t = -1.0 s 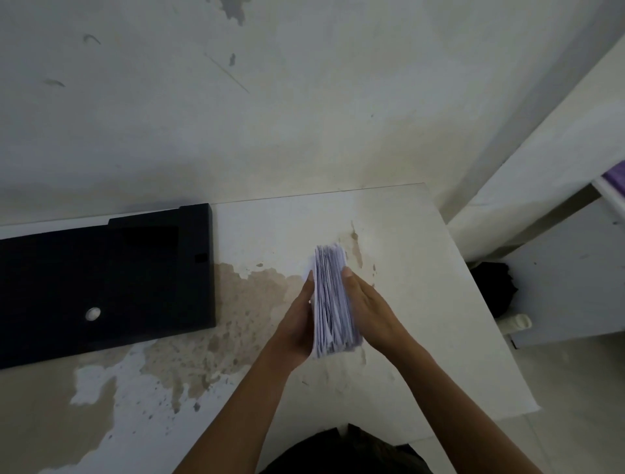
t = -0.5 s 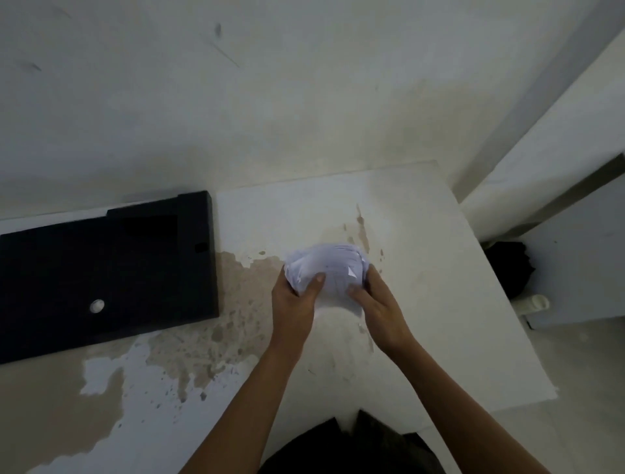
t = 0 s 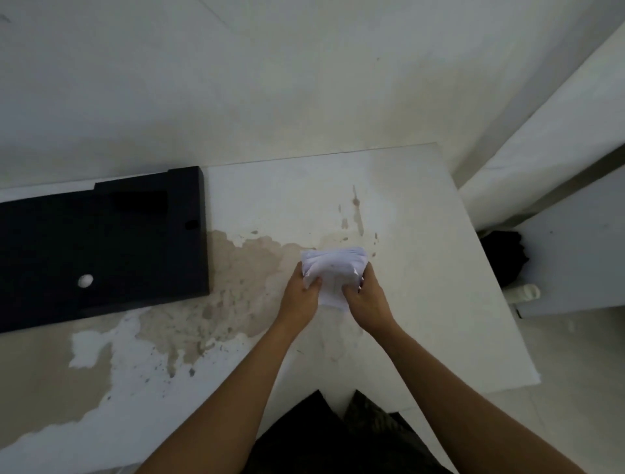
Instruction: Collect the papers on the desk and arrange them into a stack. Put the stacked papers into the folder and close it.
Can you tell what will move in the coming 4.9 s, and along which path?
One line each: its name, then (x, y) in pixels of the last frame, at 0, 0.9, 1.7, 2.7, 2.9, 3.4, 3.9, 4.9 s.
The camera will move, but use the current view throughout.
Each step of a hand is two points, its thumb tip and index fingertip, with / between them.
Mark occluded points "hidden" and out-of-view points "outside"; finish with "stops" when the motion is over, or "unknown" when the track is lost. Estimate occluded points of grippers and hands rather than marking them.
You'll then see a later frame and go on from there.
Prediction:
stack of white papers: (334, 274) (317, 278) (145, 257) (130, 237) (131, 238) (131, 238) (131, 238) hidden
black box folder: (103, 244) (103, 244) (103, 244) (103, 244) (103, 244) (97, 253) (94, 253) (155, 238)
left hand: (321, 273)/(323, 268) (295, 290)/(296, 277) (43, 306)/(50, 298) (5, 310)/(1, 304) outside outside outside (123, 301)/(106, 267)
right hand: (348, 286)/(346, 266) (336, 291)/(332, 285) (141, 269)/(143, 258) (122, 227)/(150, 211) (140, 261)/(169, 224) (156, 282)/(184, 240) (158, 288)/(191, 243) (169, 273)/(191, 245)

